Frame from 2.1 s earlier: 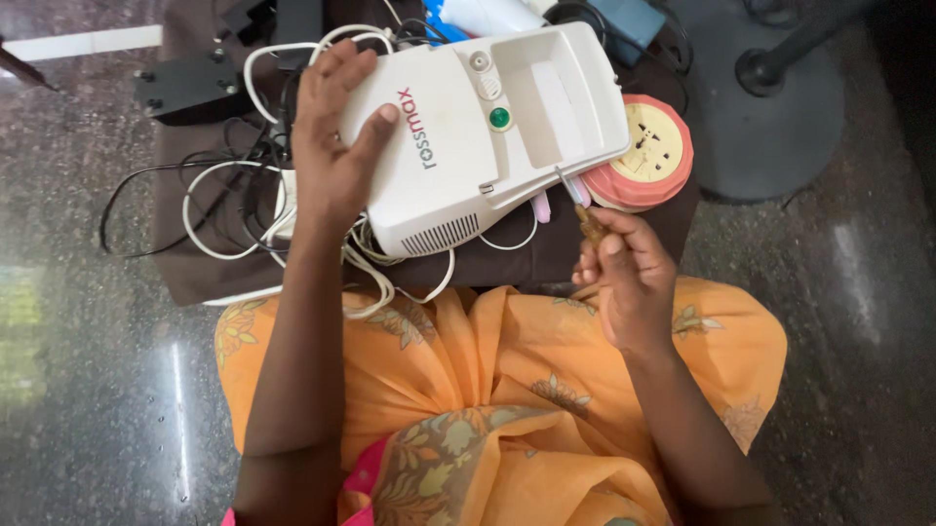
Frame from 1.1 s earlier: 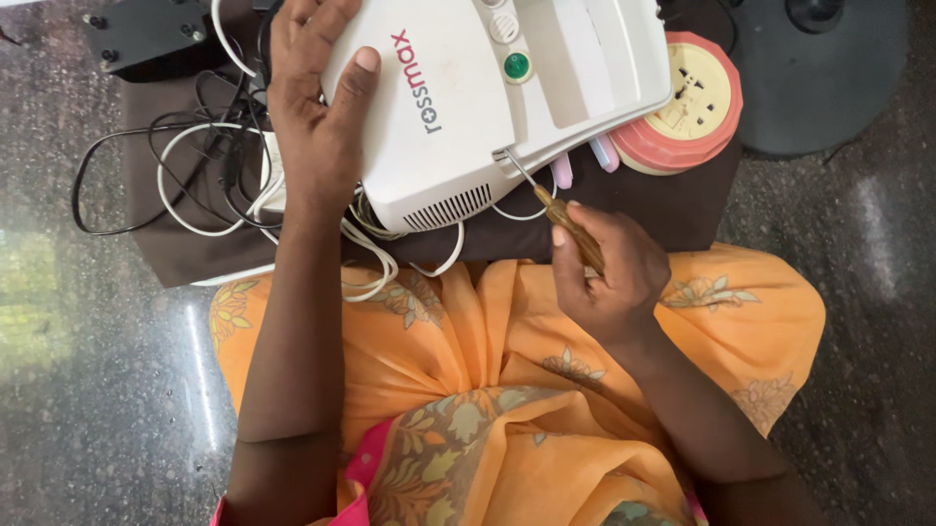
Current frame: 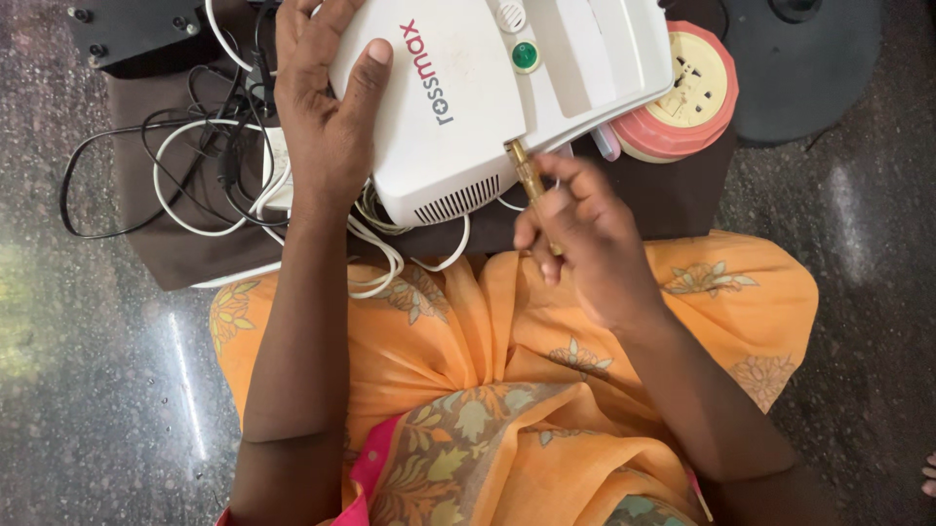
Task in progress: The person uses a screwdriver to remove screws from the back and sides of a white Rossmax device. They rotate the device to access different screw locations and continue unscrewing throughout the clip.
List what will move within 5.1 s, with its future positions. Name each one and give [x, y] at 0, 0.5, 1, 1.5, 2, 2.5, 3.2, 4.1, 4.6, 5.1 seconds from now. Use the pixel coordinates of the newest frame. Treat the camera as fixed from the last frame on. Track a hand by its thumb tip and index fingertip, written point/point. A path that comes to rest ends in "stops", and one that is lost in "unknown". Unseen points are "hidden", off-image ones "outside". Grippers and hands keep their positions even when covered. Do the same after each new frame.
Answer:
white Rossmax nebulizer: [500, 73] [505, 67] [492, 44] [488, 41] [486, 45] stops
amber-handled screwdriver: [532, 187] [598, 222] outside outside outside outside hidden outside hidden hidden
right hand: [556, 191]/[537, 174] [638, 210]/[617, 213] outside outside outside outside outside outside outside outside

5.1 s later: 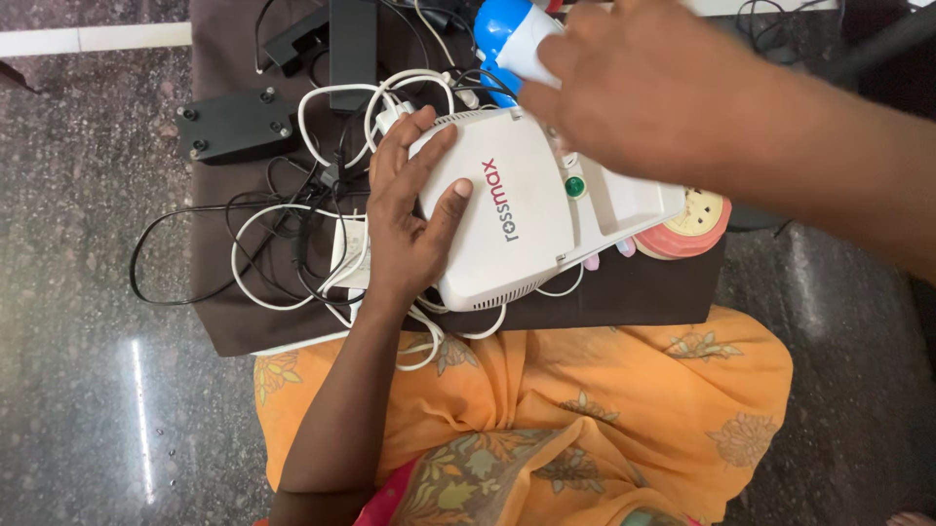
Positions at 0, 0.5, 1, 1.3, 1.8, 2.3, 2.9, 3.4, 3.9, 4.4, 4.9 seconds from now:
left hand: [469, 186]/[454, 134] [468, 184]/[455, 133] [467, 184]/[454, 137] [464, 185]/[453, 135] [463, 184]/[451, 137] [461, 184]/[451, 135] [461, 182]/[450, 137] [459, 183]/[448, 135] [455, 179]/[446, 132] stops
right hand: [571, 137]/[569, 92] [576, 148]/[577, 120] [578, 136]/[567, 103] [563, 124]/[587, 82] [564, 132]/[573, 94] [552, 107]/[570, 87] [570, 122]/[581, 90] [550, 116]/[576, 95] [542, 93]/[565, 81] [542, 100]/[580, 94] [564, 102]/[565, 91]

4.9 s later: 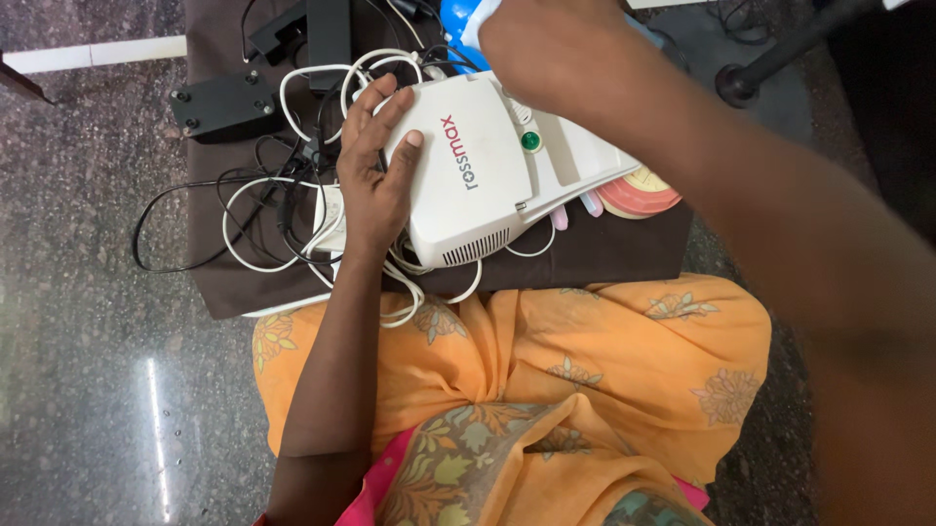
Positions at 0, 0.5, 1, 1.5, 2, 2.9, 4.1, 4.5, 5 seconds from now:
white Rossmax nebulizer: [509, 155] [508, 153] [511, 168] [514, 167] [509, 174] [476, 154] [463, 157] [463, 163] [456, 152]
amber-handled screwdriver: [519, 84] [522, 89] [525, 95] [631, 50] [630, 64] [639, 172] [600, 209] [581, 201] [563, 216]
left hand: [417, 137]/[407, 96] [415, 137]/[405, 96] [421, 143]/[413, 101] [417, 141]/[373, 93] [444, 213]/[383, 150] [420, 102]/[409, 50] [363, 164]/[297, 137] [479, 226]/[370, 191] [444, 232]/[371, 164]
right hand: [517, 63]/[518, 54] [521, 60]/[525, 51] [511, 63]/[544, 51] [632, 66]/[639, 46] [626, 95]/[624, 89] [622, 196]/[618, 186] [598, 229]/[596, 216] [577, 223]/[572, 208] [557, 232]/[559, 215]

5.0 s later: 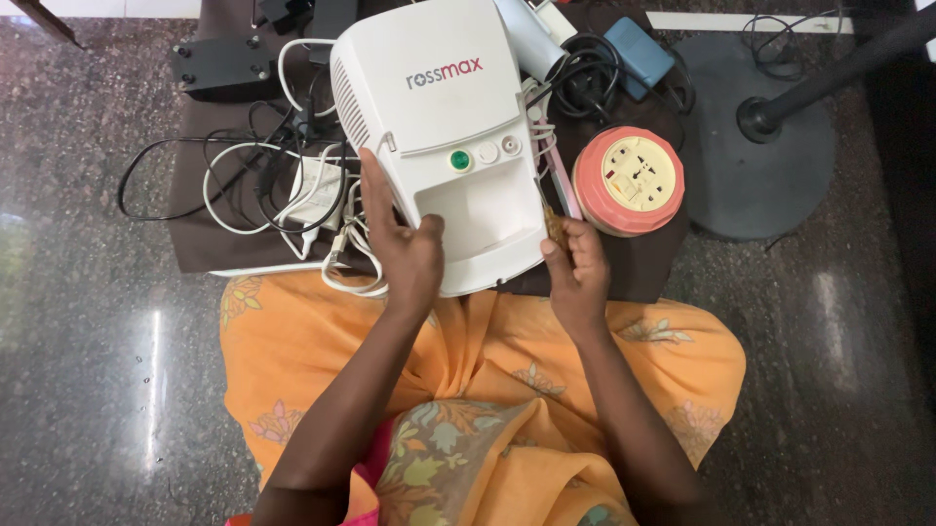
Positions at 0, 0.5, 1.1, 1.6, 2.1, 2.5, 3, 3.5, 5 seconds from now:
white Rossmax nebulizer: [446, 146] [471, 127] [476, 137] [477, 146] [466, 126] [478, 105] [503, 104] [469, 100] [468, 100]
amber-handled screwdriver: [554, 226] [567, 226] [562, 218] [560, 216] [576, 222] [576, 222] [571, 220] [560, 222] [516, 132]
left hand: [429, 225]/[364, 148] [398, 184]/[376, 75] [411, 161]/[395, 73] [506, 255]/[484, 227] [468, 249]/[443, 234] [418, 228]/[406, 207] [421, 203]/[419, 177] [386, 146]/[395, 89] [429, 130]/[372, 48]
right hand: [546, 242]/[551, 225] [554, 239]/[555, 225] [551, 230]/[551, 218] [551, 231]/[551, 217] [568, 237]/[563, 221] [569, 239]/[563, 225] [563, 240]/[560, 226] [557, 237]/[551, 219] [527, 161]/[532, 126]

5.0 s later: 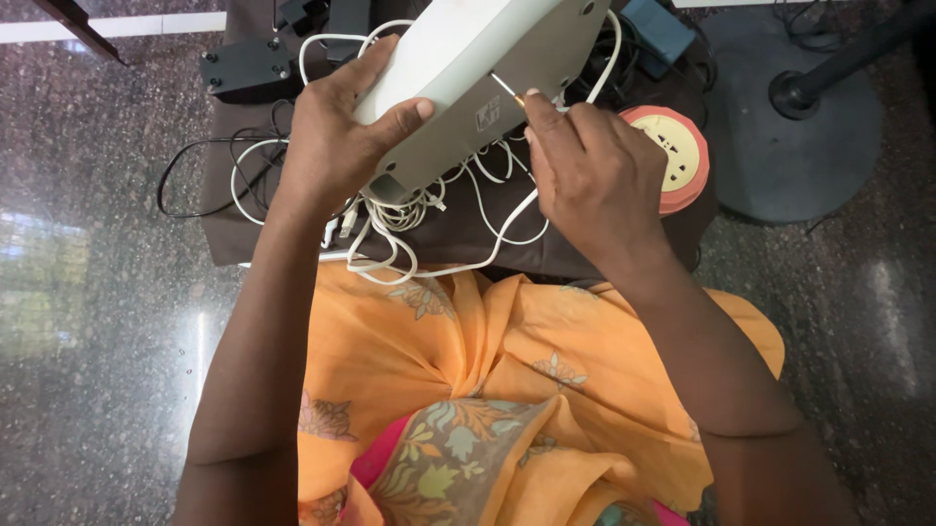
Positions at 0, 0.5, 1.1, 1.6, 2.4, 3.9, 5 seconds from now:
white Rossmax nebulizer: [475, 80] [484, 78] [492, 83] [498, 74] [504, 69] stops
amber-handled screwdriver: [522, 104] [527, 123] [538, 129] [553, 138] [542, 141] [570, 143] [567, 153]
left hand: [438, 111]/[384, 42] [442, 119]/[392, 44] [446, 122]/[397, 39] [450, 121]/[407, 50] [495, 90]/[418, 58] [504, 93]/[419, 62] [504, 92]/[420, 64]
right hand: [536, 133]/[536, 96] [530, 137]/[523, 120] [539, 127]/[537, 126] [541, 146]/[553, 117] [550, 124]/[524, 137] [580, 173]/[596, 158] [582, 192]/[604, 179]

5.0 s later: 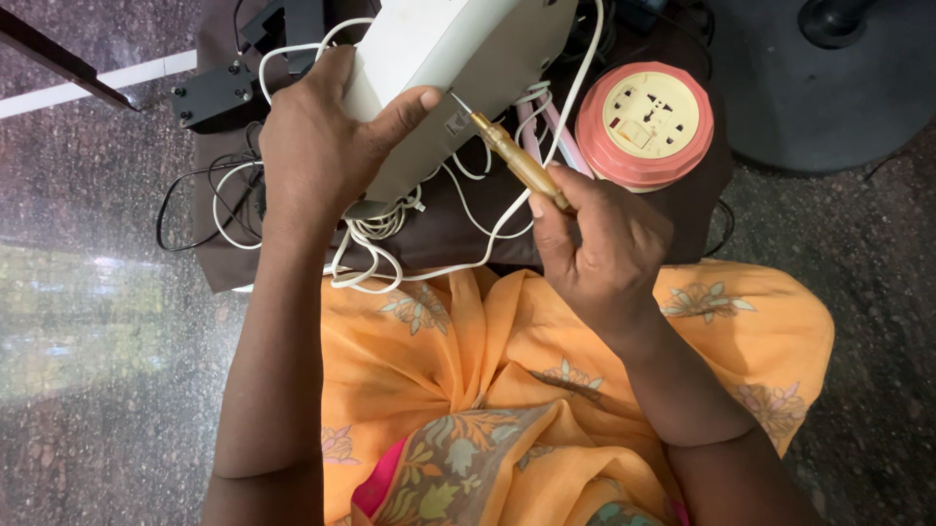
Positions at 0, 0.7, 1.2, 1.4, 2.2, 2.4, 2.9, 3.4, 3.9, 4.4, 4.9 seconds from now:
white Rossmax nebulizer: [453, 76] [462, 78] [464, 75] [466, 76] [470, 82] [471, 82] [466, 79] [465, 80] [445, 83] [432, 111] [434, 115]
amber-handled screwdriver: [512, 153] [520, 144] [515, 155] [528, 146] [522, 162] [529, 150] [520, 161] [527, 148] [526, 159] [462, 243] [418, 247]
left hand: [443, 102]/[364, 90] [445, 104]/[371, 82] [448, 105]/[369, 89] [451, 109]/[370, 90] [454, 116]/[370, 86] [454, 119]/[373, 89] [450, 114]/[371, 81] [450, 115]/[371, 84] [408, 131]/[361, 63] [404, 114]/[393, 92] [410, 114]/[395, 87]
right hand: [537, 193]/[559, 175] [550, 183]/[563, 151] [553, 183]/[550, 188] [562, 168]/[570, 148] [563, 179]/[561, 200] [572, 162]/[568, 151] [543, 197]/[556, 171] [564, 156]/[564, 171] [538, 184]/[545, 158] [489, 264]/[476, 232] [443, 269]/[432, 236]

